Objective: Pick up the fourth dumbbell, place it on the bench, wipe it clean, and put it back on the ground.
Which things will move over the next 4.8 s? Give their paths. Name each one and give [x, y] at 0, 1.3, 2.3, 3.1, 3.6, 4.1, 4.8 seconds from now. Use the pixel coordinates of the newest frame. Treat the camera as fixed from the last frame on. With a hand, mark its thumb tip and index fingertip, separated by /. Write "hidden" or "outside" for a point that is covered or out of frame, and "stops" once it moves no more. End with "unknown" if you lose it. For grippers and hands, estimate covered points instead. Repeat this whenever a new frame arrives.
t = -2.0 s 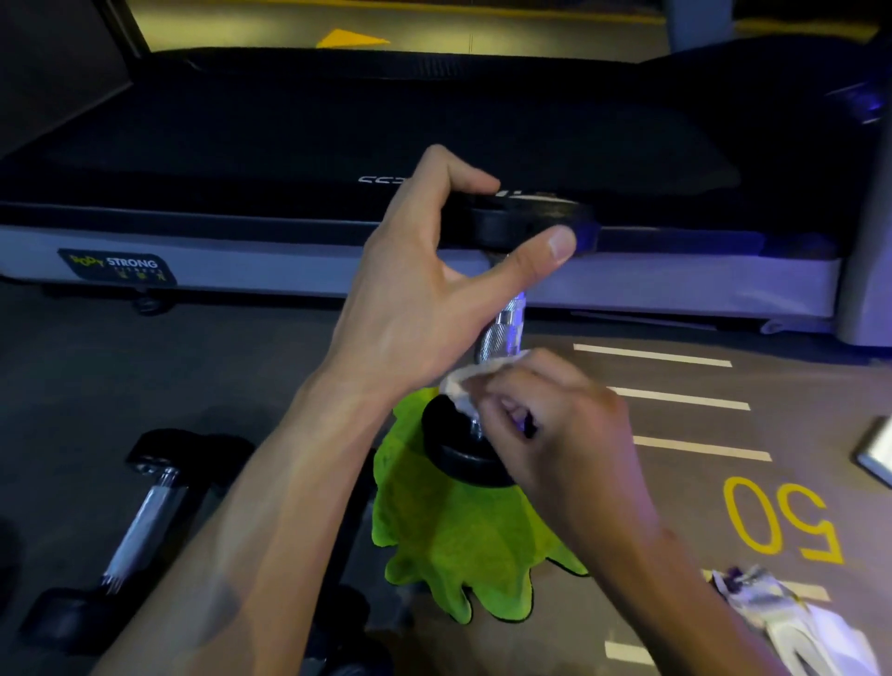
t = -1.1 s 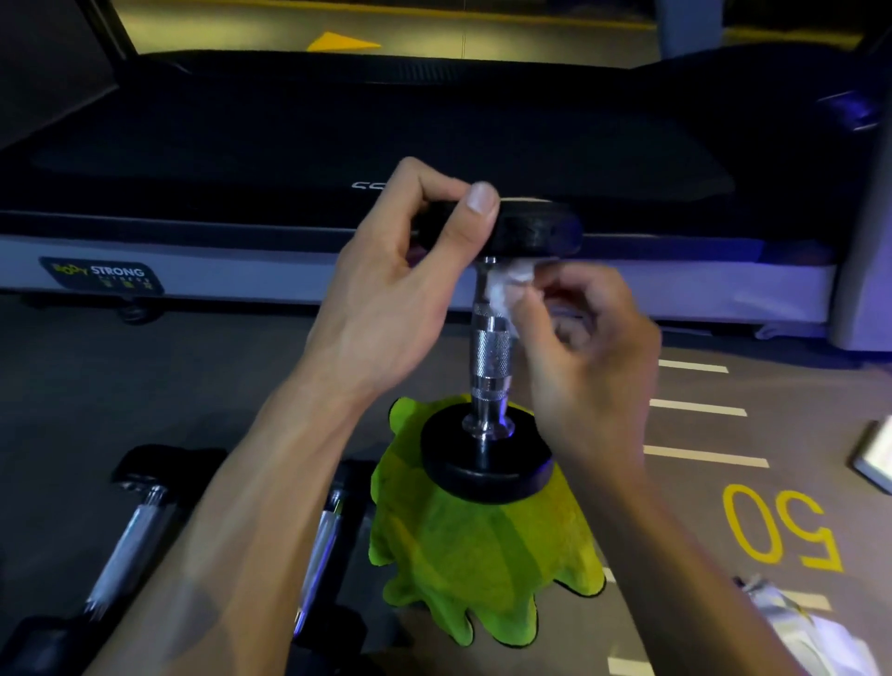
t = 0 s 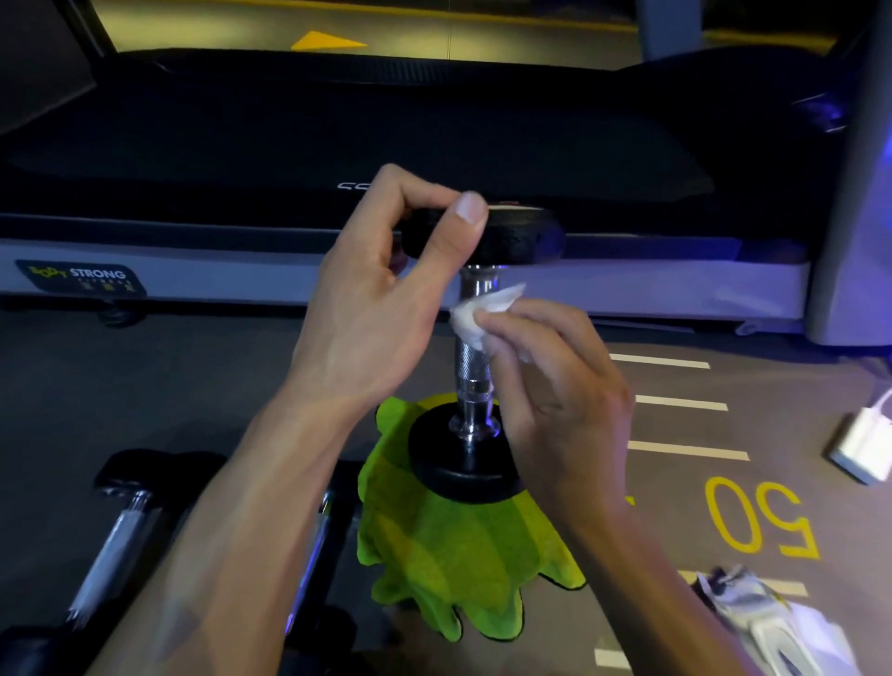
small black dumbbell with chrome handle: [477, 351] [487, 355] [464, 372] [458, 366] [445, 357] stops
white wet wipe: [482, 312] [473, 426] [477, 430] [477, 447] [469, 362] [463, 343] [481, 333]
left hand: [474, 195]/[469, 218] [492, 219]/[485, 235] [496, 255]/[450, 220] [477, 242]/[450, 220] [436, 220]/[425, 211] [440, 215]/[425, 210] [460, 222]/[431, 215]
right hand: [505, 334]/[497, 314] [482, 436]/[471, 434] [475, 444]/[480, 447] [455, 448]/[481, 446] [468, 369]/[469, 360] [448, 352]/[463, 356] [431, 314]/[441, 317]

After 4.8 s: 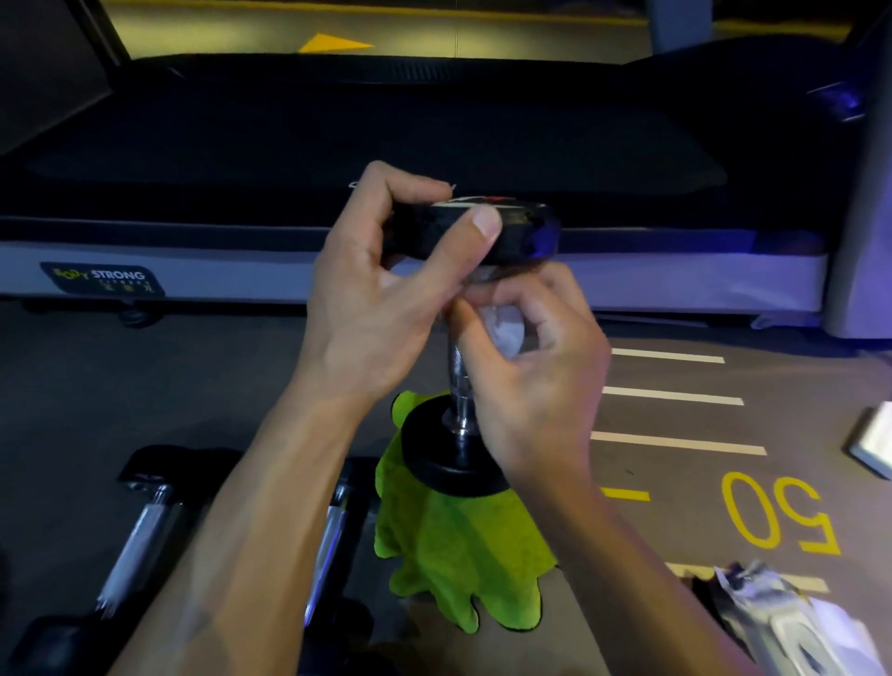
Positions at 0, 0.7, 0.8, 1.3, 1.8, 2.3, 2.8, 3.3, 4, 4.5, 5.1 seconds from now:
small black dumbbell with chrome handle: [466, 348] [472, 349] [471, 353] [467, 352] [451, 347] [460, 347] [448, 347] [456, 353] [457, 351] [434, 353] [447, 361]
white wet wipe: [499, 323] [458, 418] [473, 430] [468, 424] [464, 414] [469, 423] [531, 380] [453, 324] [457, 319] [509, 374] [477, 412]
left hand: [480, 213]/[450, 207] [483, 216]/[448, 208] [483, 221]/[448, 209] [466, 228]/[442, 211] [424, 217]/[445, 200] [444, 222]/[450, 201] [412, 224]/[423, 205] [442, 230]/[448, 207] [448, 227]/[457, 204] [376, 225]/[426, 204] [466, 250]/[454, 209]
right hand: [449, 305]/[460, 308] [448, 446]/[419, 432] [462, 458]/[462, 457] [466, 432]/[463, 445] [466, 434]/[462, 440] [479, 466]/[477, 457] [535, 410]/[512, 405] [455, 322]/[488, 309] [485, 283]/[448, 339] [514, 367]/[513, 400] [477, 414]/[467, 458]

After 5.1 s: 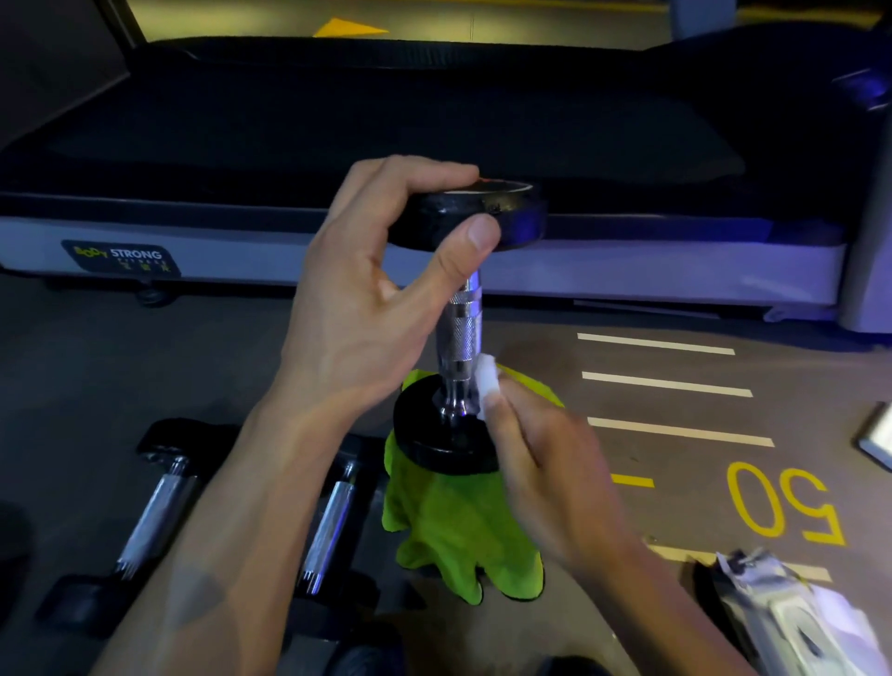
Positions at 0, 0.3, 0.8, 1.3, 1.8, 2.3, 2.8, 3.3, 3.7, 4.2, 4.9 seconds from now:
small black dumbbell with chrome handle: [460, 328] [451, 324] [422, 328] [420, 322] [425, 316] [429, 316] [444, 318] stops
white wet wipe: [486, 383] [484, 407] [431, 378] [425, 281] [452, 263] [461, 246] [488, 249] [466, 272] [460, 262] [472, 313] [463, 300]
left hand: [481, 218]/[470, 178] [459, 217]/[452, 175] [395, 220]/[401, 189] [388, 200]/[395, 175] [395, 193]/[401, 171] [424, 197]/[422, 176] [460, 202]/[453, 177] [455, 208]/[448, 176] [442, 200]/[439, 172] [447, 206]/[444, 175] [455, 210]/[448, 174]
right hand: [487, 385]/[476, 427] [491, 427]/[458, 421] [426, 378]/[430, 372] [437, 257]/[408, 306] [462, 239]/[412, 251] [442, 247]/[412, 278] [446, 259]/[434, 261] [417, 287]/[425, 295] [428, 255]/[425, 328] [476, 271]/[444, 286] [433, 301]/[440, 273]

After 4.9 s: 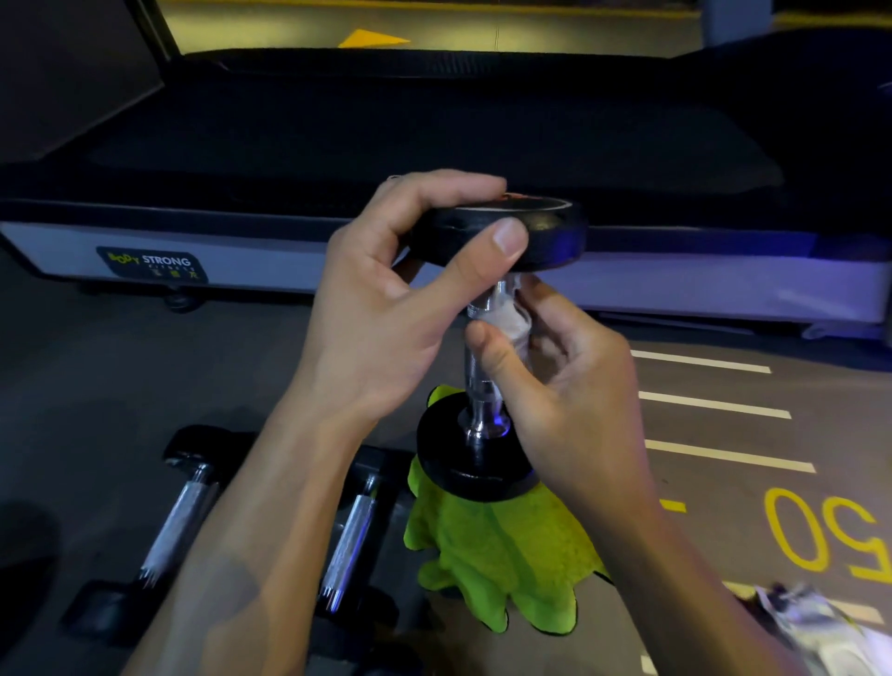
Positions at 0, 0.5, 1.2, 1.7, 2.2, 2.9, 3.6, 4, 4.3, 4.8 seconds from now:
white wet wipe: [505, 322] [495, 331] [494, 328] [479, 327] [476, 332] [491, 359] [530, 450] [508, 410] [441, 444] [498, 440]
left hand: [505, 230]/[496, 193] [500, 229]/[492, 192] [503, 226]/[495, 193] [503, 218]/[495, 182] [498, 220]/[487, 181] [516, 230]/[504, 194] [516, 215]/[492, 184] [521, 232]/[500, 195] [530, 244]/[508, 207] [501, 238]/[485, 203]
right hand: [474, 323]/[479, 292] [471, 329]/[480, 287] [484, 338]/[512, 272] [471, 275]/[461, 324] [463, 272]/[458, 334] [469, 310]/[460, 338] [521, 461]/[494, 449] [518, 406]/[487, 365] [453, 507]/[427, 457] [529, 472]/[486, 455]

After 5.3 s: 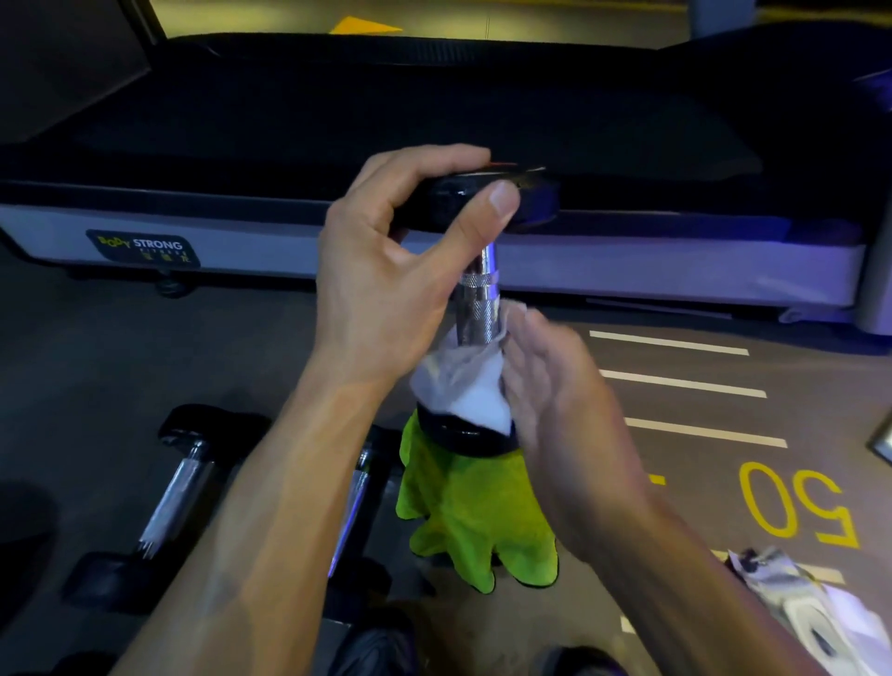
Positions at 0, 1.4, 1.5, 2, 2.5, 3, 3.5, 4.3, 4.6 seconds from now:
small black dumbbell with chrome handle: [478, 311] [462, 308] [459, 307] [469, 306] [469, 301] [465, 301] [481, 308] [441, 324] [432, 316]
white wet wipe: [467, 379] [467, 349] [467, 347] [460, 332] [459, 320] [472, 304] [490, 318] [494, 379] [477, 381]
left hand: [494, 190]/[479, 164] [481, 197]/[464, 167] [480, 196]/[462, 165] [490, 201]/[476, 169] [472, 191]/[462, 160] [484, 196]/[473, 162] [515, 211]/[503, 172] [431, 240]/[371, 194] [440, 310]/[452, 323]
right hand: [503, 313]/[438, 340] [489, 367]/[487, 267] [484, 376]/[483, 270] [458, 340]/[453, 325] [495, 257]/[438, 310] [500, 247]/[453, 308] [514, 262]/[505, 255] [486, 392]/[447, 358] [464, 383]/[436, 350]

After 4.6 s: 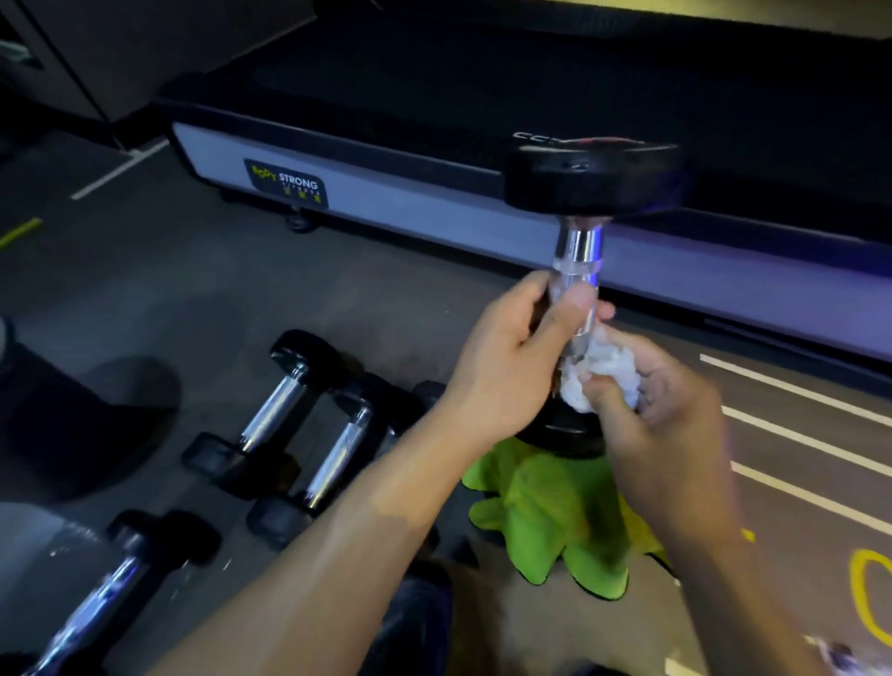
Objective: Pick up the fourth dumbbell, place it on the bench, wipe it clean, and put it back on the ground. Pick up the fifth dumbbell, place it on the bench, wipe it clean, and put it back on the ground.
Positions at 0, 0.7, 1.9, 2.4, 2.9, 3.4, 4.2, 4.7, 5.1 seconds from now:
small black dumbbell with chrome handle: [576, 295] [233, 624] outside outside outside hidden hidden hidden hidden
small black dumbbell with chrome handle: [95, 610] [95, 610] [89, 615] [107, 567] [583, 312] [656, 313] [653, 317] [663, 323] [668, 316]
white wet wipe: [601, 374] [346, 586] [328, 568] [382, 533] [721, 327] [723, 401] [651, 408] [645, 411] [630, 407]
left hand: [577, 292]/[584, 308] [253, 636]/[245, 631] [140, 577]/[131, 564] [150, 499]/[131, 531] [593, 262]/[600, 255] [646, 268]/[657, 250] [687, 269]/[597, 147] [721, 256]/[697, 149] [756, 203]/[717, 146]
right hand: [583, 373]/[568, 332] [360, 575]/[350, 579] [334, 583]/[312, 558] [390, 548]/[398, 518] [716, 348]/[738, 332] [725, 411]/[746, 401] [639, 391]/[647, 379] [640, 393]/[638, 385] [618, 400]/[643, 419]

